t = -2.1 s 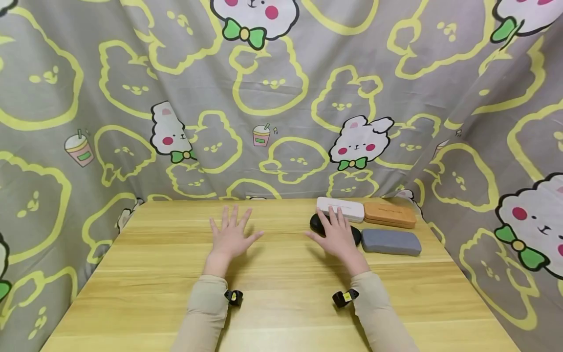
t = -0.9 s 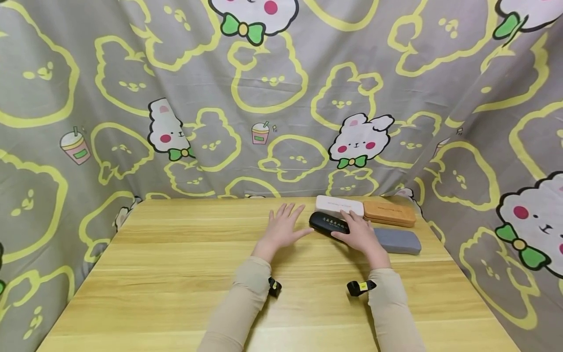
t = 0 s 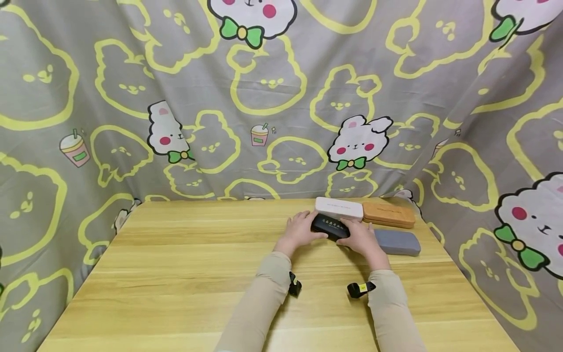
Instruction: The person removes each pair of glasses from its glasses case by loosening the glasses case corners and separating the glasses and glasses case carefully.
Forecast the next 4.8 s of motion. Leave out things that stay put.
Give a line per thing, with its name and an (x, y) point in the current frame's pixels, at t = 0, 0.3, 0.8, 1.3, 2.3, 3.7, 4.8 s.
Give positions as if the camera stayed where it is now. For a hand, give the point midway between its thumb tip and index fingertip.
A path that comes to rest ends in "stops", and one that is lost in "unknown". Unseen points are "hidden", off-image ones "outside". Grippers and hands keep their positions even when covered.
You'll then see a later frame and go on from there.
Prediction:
black glasses case: (332, 227) (331, 228) (330, 227) (329, 225) (308, 227) (268, 238) (237, 241)
right hand: (339, 230) (340, 230) (338, 230) (337, 228) (315, 228) (277, 239) (247, 243)

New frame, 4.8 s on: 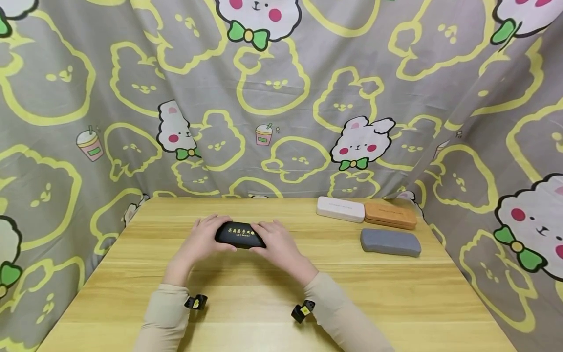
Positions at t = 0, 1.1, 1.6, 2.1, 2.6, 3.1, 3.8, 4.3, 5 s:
black glasses case: (240, 236) (200, 240) (188, 246) (175, 249) stops
left hand: (233, 236) (195, 240) (184, 246) (172, 250) (166, 253) (166, 252) (160, 249) stops
right hand: (249, 238) (209, 242) (197, 247) (184, 250) (179, 254) (182, 253) stops

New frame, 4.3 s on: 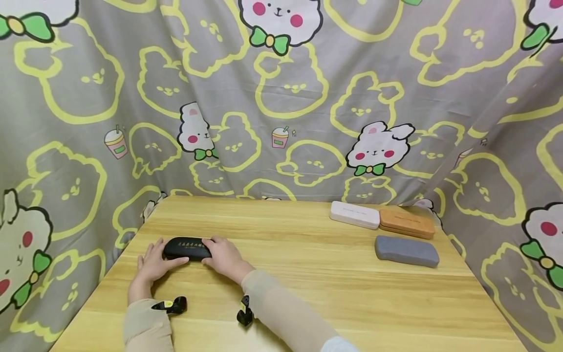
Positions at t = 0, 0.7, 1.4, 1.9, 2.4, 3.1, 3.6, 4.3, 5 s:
right hand: (199, 251) (200, 251) (200, 250) (199, 247) (199, 246) (200, 243) (201, 236) (202, 233) (198, 238)

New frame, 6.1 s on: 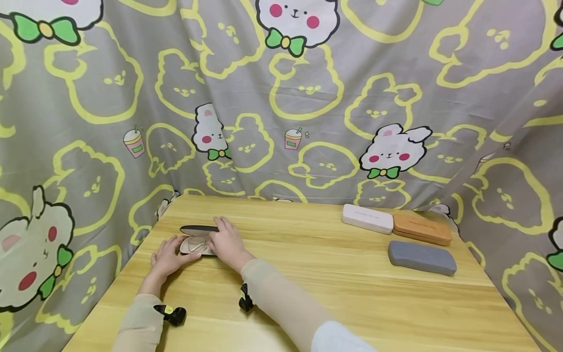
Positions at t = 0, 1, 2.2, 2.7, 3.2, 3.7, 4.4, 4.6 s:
thin metal-framed glasses: (203, 245) (203, 246) (203, 244) (203, 244) (203, 246) (205, 250) (204, 262) (204, 263)
right hand: (207, 242) (208, 241) (204, 238) (205, 238) (207, 242) (209, 248) (208, 262) (208, 264)

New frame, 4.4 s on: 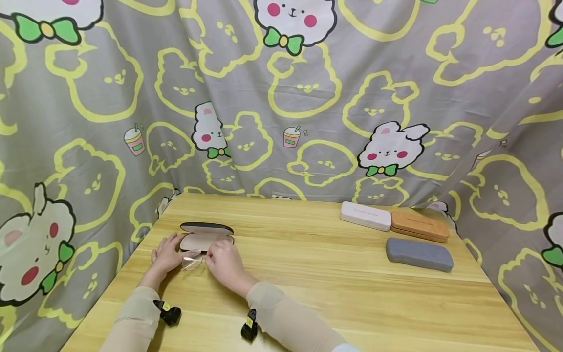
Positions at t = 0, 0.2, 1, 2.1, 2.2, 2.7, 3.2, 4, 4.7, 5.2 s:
thin metal-framed glasses: (203, 258) (203, 260) (202, 267) stops
right hand: (207, 259) (207, 261) (205, 265) (201, 265) (201, 266) (202, 264) (210, 255) (221, 230) (219, 219) (217, 222)

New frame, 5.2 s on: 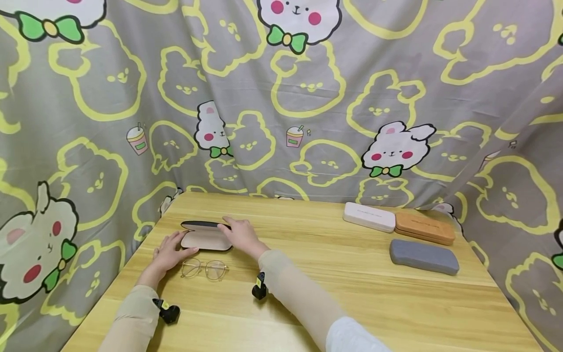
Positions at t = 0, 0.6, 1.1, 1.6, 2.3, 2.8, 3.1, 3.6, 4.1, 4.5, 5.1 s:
right hand: (219, 221) (217, 224) (216, 227) (215, 234) (215, 239) (214, 241) (214, 243) (216, 243) (216, 243) (220, 243) (230, 240)

